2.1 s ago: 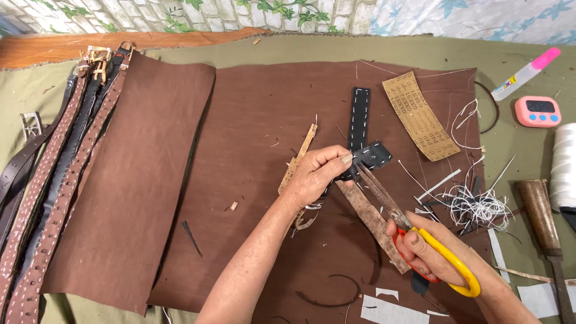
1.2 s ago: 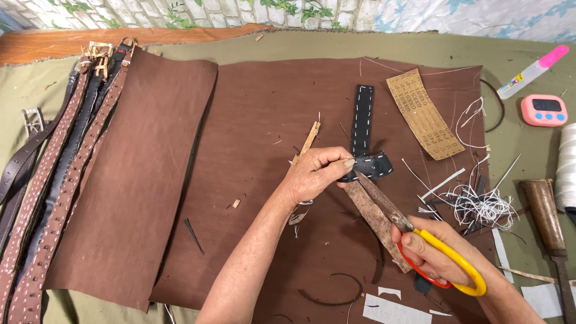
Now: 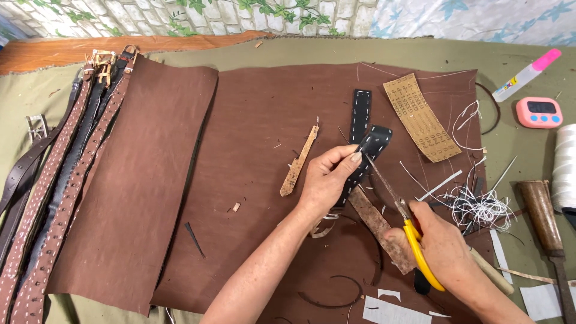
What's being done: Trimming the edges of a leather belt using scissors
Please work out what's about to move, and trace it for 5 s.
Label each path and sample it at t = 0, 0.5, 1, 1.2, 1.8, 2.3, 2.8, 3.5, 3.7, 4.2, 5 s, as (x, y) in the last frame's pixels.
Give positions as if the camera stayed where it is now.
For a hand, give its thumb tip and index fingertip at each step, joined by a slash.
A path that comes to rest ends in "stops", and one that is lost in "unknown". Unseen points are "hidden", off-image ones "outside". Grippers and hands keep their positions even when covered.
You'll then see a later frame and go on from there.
left hand: (359, 156)/(365, 149) (358, 160)/(354, 158) (359, 165)/(355, 159) (356, 158)/(356, 161) (350, 153)/(353, 152) (357, 159)/(360, 155) (357, 160)/(358, 162) (357, 160)/(361, 160) (356, 159)/(359, 159) (355, 159)/(359, 159) (360, 161)/(362, 165)
right hand: (386, 236)/(411, 219) (383, 230)/(413, 201) (399, 219)/(415, 199) (410, 215)/(416, 197) (460, 217)/(397, 237) (454, 216)/(400, 248) (442, 217)/(400, 249) (440, 220)/(401, 248) (439, 222)/(395, 244) (448, 225)/(390, 246) (402, 239)/(393, 247)

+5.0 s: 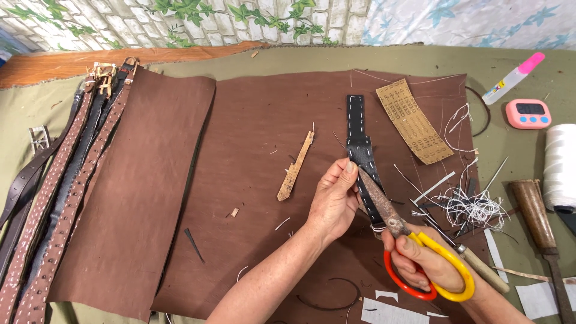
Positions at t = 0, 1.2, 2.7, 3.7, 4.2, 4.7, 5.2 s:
scissors with red and yellow handles: (397, 225) (404, 224) (405, 223) (408, 222) stops
right hand: (397, 241)/(389, 250) (436, 224)/(392, 248) (431, 227)/(394, 247) (453, 238)/(395, 246) (428, 240)/(392, 243) (406, 252)/(408, 249) (421, 246)/(396, 241)

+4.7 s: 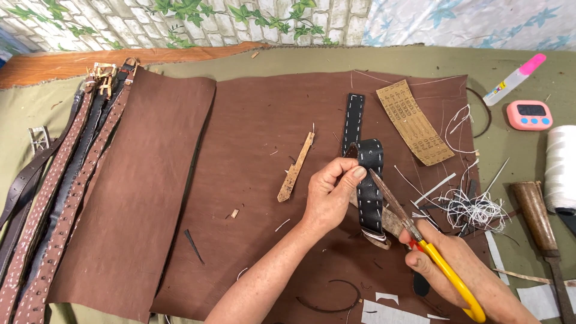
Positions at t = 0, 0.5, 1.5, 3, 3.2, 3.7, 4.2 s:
black leather belt with white stitching: (370, 160) (370, 160) (370, 161) (369, 176) (369, 175) (367, 172) (366, 166)
left hand: (361, 170)/(362, 174) (359, 167)/(363, 169) (358, 167)/(363, 174) (354, 178)/(350, 188) (353, 176)/(348, 186) (354, 171)/(356, 179) (351, 165)/(356, 172)
right hand: (405, 252)/(407, 250) (421, 247)/(396, 242) (452, 235)/(405, 253) (418, 256)/(407, 263) (430, 254)/(401, 260) (410, 252)/(402, 257) (456, 235)/(402, 254)

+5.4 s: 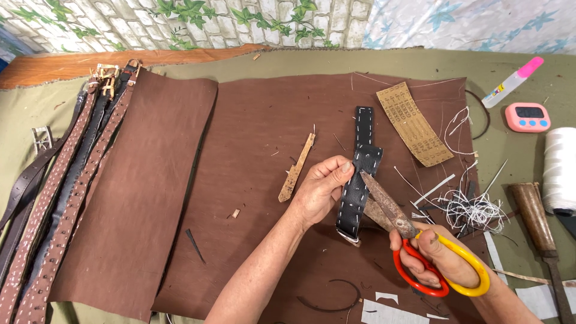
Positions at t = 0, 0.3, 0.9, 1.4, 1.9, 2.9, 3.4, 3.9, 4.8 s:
scissors with red and yellow handles: (404, 226) (405, 225) (410, 224) (406, 222) (404, 221) (395, 218) (396, 220) (395, 220) (402, 212)
left hand: (351, 167)/(353, 177) (354, 166)/(356, 174) (356, 165)/(360, 172) (355, 168)/(359, 168) (354, 165)/(356, 165) (352, 165)/(355, 162) (352, 168)/(360, 173) (350, 164)/(355, 172) (359, 174)/(363, 164)
right hand: (427, 234)/(393, 249) (416, 233)/(398, 247) (435, 228)/(403, 250) (428, 228)/(396, 243) (434, 228)/(389, 240) (414, 226)/(380, 235) (413, 226)/(381, 237) (411, 225)/(380, 236) (420, 215)/(390, 228)

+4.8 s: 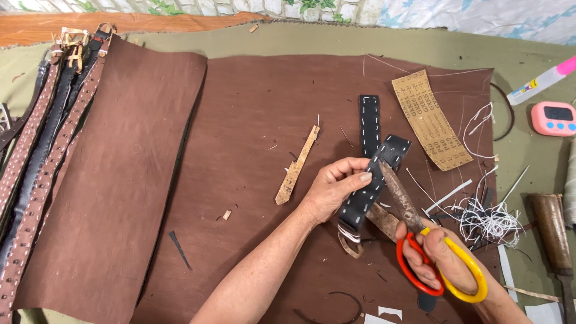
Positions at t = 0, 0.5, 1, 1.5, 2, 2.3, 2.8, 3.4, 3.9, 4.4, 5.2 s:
scissors with red and yellow handles: (412, 221) (407, 226) (411, 226) (410, 227) (408, 228) (407, 228) (430, 221) (413, 225) (412, 228) (409, 231) (429, 219)
right hand: (434, 228)/(396, 235) (445, 239)/(390, 246) (445, 236)/(392, 244) (445, 238)/(391, 245) (430, 235)/(390, 245) (429, 233)/(394, 252) (482, 241)/(414, 245) (448, 237)/(394, 243) (436, 239)/(396, 245) (421, 240)/(394, 247) (429, 237)/(406, 222)

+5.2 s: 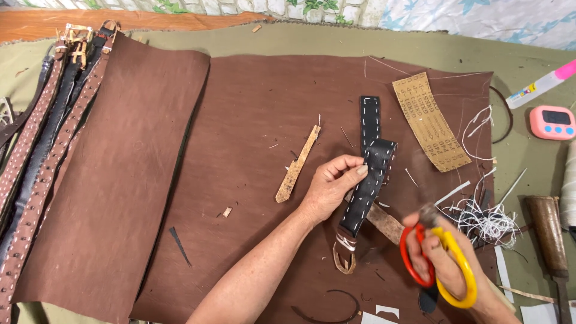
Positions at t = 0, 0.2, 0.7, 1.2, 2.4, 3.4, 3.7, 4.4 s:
scissors with red and yellow handles: (427, 219) (440, 208) (432, 218) (425, 221) (398, 234) (404, 233) (400, 233) (398, 232)
black leather belt with white stitching: (377, 162) (399, 194) (408, 216) (367, 173) (361, 173) (355, 168) (362, 167) (365, 166)
left hand: (365, 169)/(367, 169) (384, 201)/(384, 194) (397, 213)/(399, 211) (359, 167)/(362, 162) (357, 174)/(370, 173) (353, 166)/(358, 167) (359, 172)/(364, 160) (357, 171)/(365, 161)
right hand: (426, 237)/(404, 222) (413, 235)/(414, 212) (393, 244)/(403, 217) (414, 245)/(400, 231) (390, 255)/(381, 247) (399, 253)/(385, 247) (396, 253)/(382, 248) (405, 244)/(379, 245)

